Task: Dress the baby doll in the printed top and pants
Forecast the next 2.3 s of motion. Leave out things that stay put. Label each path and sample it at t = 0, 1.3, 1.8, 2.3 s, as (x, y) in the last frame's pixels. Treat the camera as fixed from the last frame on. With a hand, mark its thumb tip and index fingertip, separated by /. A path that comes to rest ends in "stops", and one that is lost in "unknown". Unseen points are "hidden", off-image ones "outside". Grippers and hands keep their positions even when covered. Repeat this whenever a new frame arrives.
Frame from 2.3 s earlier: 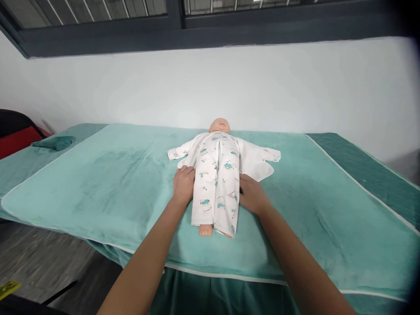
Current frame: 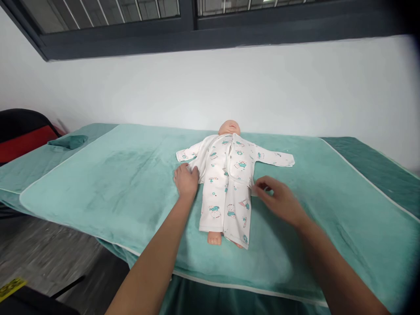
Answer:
left hand: (195, 168)/(188, 165) (216, 170)/(221, 169) (201, 166)/(201, 172) (175, 159)/(177, 148)
right hand: (256, 186)/(257, 189) (235, 143)/(223, 144) stops

